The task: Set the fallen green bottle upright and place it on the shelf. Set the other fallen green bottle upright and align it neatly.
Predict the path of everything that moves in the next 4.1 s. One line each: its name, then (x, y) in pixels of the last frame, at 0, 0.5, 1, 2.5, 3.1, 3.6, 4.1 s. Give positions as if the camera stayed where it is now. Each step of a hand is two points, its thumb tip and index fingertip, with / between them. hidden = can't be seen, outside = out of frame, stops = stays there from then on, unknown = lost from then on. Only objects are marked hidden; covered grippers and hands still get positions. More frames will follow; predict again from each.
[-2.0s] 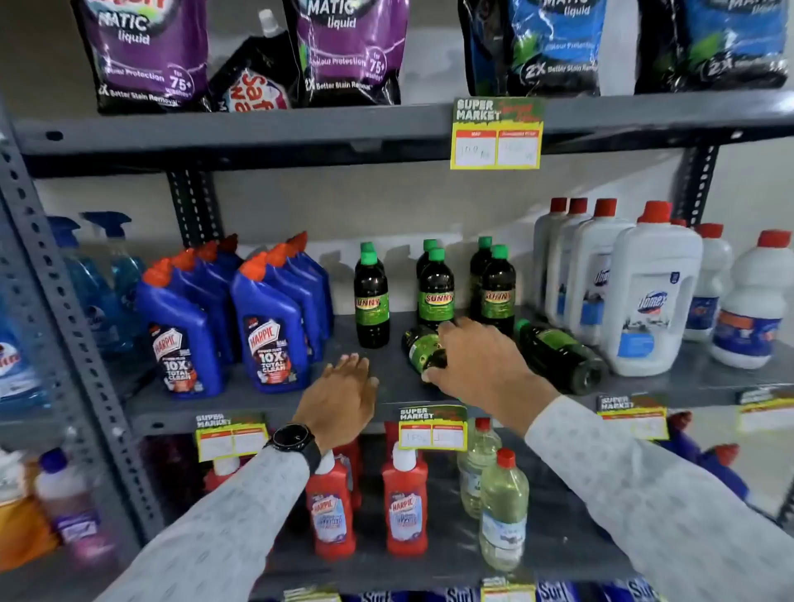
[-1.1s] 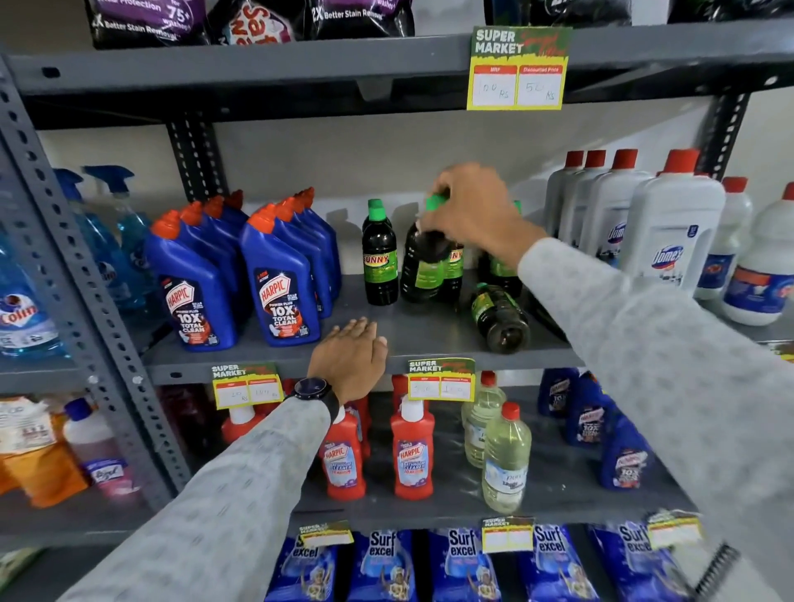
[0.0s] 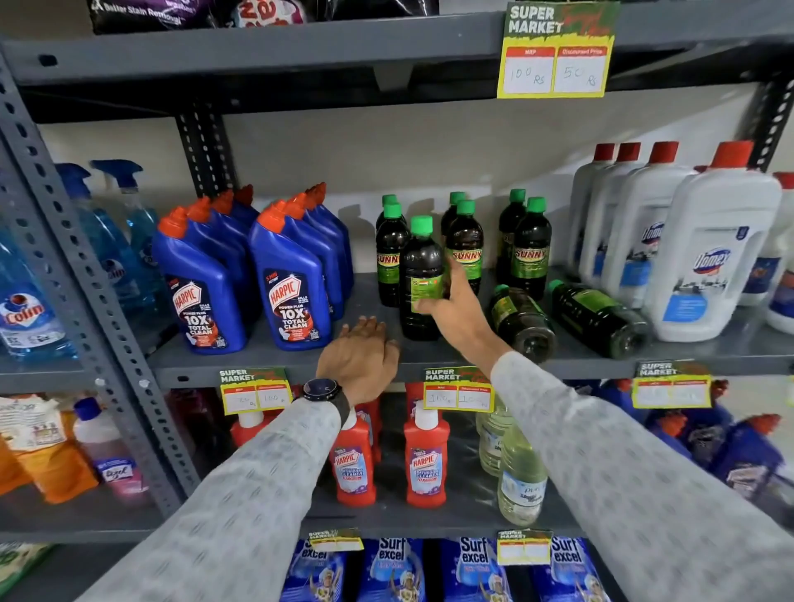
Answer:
dark Sunny bottle with green cap: (521, 323) (521, 323) (521, 323) (523, 324) (511, 256) (503, 276) (501, 277)
right hand: (415, 310)/(443, 258) (410, 316)/(431, 281) (412, 318)/(433, 272) (503, 304)/(529, 313) (495, 262)/(531, 269) (482, 294)/(524, 281) (481, 311)/(517, 280)

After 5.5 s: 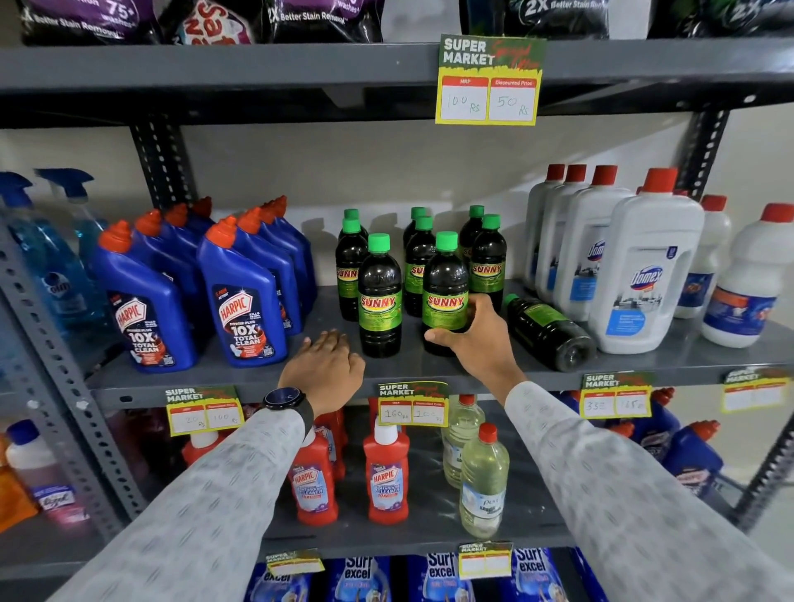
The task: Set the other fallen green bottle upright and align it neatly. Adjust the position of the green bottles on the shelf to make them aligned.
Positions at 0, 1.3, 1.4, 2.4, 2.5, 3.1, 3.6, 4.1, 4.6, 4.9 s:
dark Sunny bottle with green cap: (380, 299) (380, 299) (380, 299) (380, 299) (380, 299) (380, 299) (381, 298) (365, 301) (349, 302) (349, 303)
dark Sunny bottle with green cap: (445, 297) (445, 298) (445, 298) (445, 298) (445, 298) (445, 298) (445, 297) (435, 298) (426, 301) (426, 303)
dark Sunny bottle with green cap: (548, 333) (524, 269) (521, 283) (517, 300) stops
left hand: (353, 353)/(343, 332) (354, 352)/(342, 333) (354, 352)/(342, 333) (354, 353)/(344, 333) (353, 352)/(343, 332) (353, 352)/(342, 331) (390, 341)/(359, 299) (376, 345)/(353, 305) (357, 347)/(339, 305) (358, 348)/(342, 305)
right hand: (428, 335)/(458, 305) (503, 268)/(545, 269) (498, 284)/(544, 280) (490, 330)/(526, 290) (496, 332)/(524, 289) (486, 327)/(544, 292) (437, 344)/(466, 302) (428, 337)/(453, 302) (420, 342)/(439, 305) (419, 343)/(442, 301)

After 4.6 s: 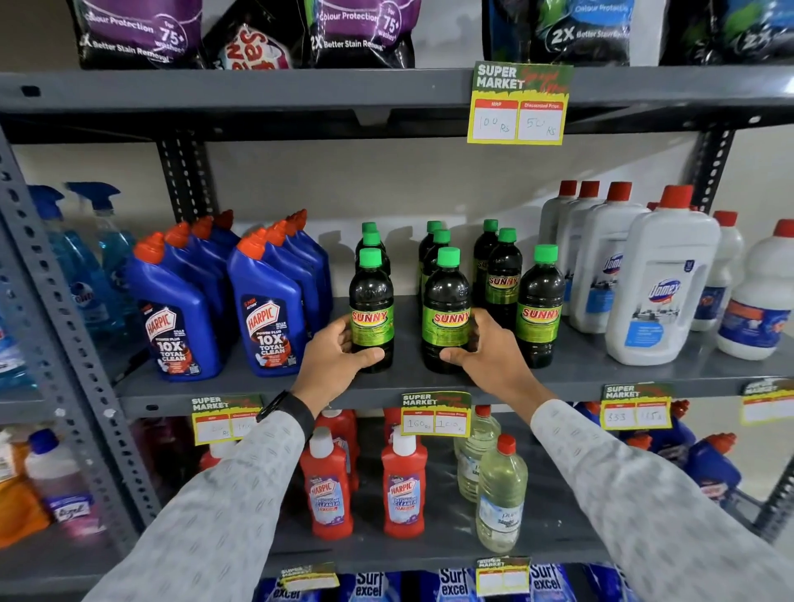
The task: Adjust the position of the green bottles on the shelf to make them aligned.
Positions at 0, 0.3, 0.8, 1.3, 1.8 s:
left hand: (381, 357)/(362, 316) (382, 358)/(365, 316) (377, 370)/(344, 356) (376, 372)/(342, 366) (377, 372)/(343, 367)
right hand: (442, 352)/(460, 316) (442, 354)/(463, 313) (533, 334)/(557, 310) (521, 348)/(549, 317) (523, 354)/(545, 321)

